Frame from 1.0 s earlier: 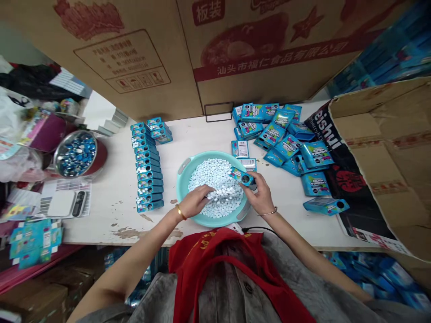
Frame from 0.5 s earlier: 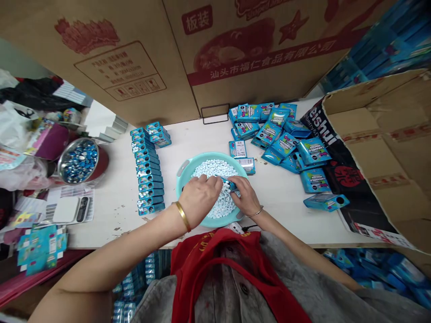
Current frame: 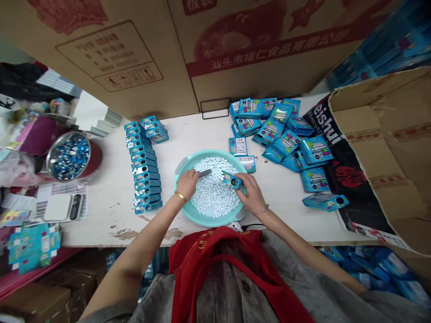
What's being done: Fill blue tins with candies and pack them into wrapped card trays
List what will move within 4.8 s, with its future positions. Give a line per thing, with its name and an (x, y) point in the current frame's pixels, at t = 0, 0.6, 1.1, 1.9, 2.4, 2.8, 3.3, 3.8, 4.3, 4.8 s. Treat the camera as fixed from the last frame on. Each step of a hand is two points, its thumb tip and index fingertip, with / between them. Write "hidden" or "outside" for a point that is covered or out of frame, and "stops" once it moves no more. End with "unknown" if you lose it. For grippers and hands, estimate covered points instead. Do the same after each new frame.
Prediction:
metal candy scoop: (204, 173) (217, 197) (219, 180) (216, 192) (214, 189) (220, 186) (214, 198) (215, 187) (216, 174) (162, 132)
blue candy box: (233, 180) (241, 176) (230, 185) (241, 178) (234, 180) (230, 185) (235, 179) (228, 185) (217, 181) (166, 138)
left hand: (195, 180)/(201, 176) (213, 202)/(218, 195) (207, 190)/(213, 189) (210, 199)/(217, 194) (205, 196)/(211, 190) (207, 190)/(209, 189) (212, 202)/(216, 197) (204, 194)/(209, 193) (205, 182)/(208, 170) (160, 140)/(158, 135)
right hand: (238, 188)/(234, 177) (239, 182)/(243, 172) (233, 190)/(227, 179) (237, 182)/(240, 172) (237, 186)/(233, 176) (232, 190)/(226, 179) (234, 184)/(236, 174) (231, 190)/(225, 179) (217, 183)/(215, 169) (223, 148)/(237, 139)

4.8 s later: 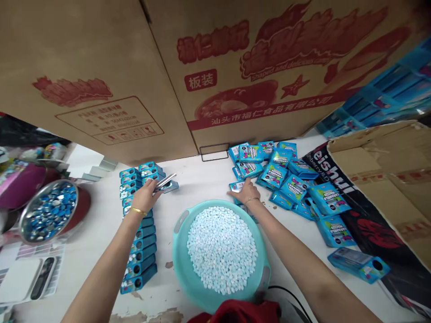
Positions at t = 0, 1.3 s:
metal candy scoop: (165, 180) (202, 228)
blue candy box: (238, 188) (301, 254)
left hand: (162, 190)/(160, 184) (196, 246)/(200, 238)
right hand: (230, 192)/(244, 182) (337, 264)/(299, 249)

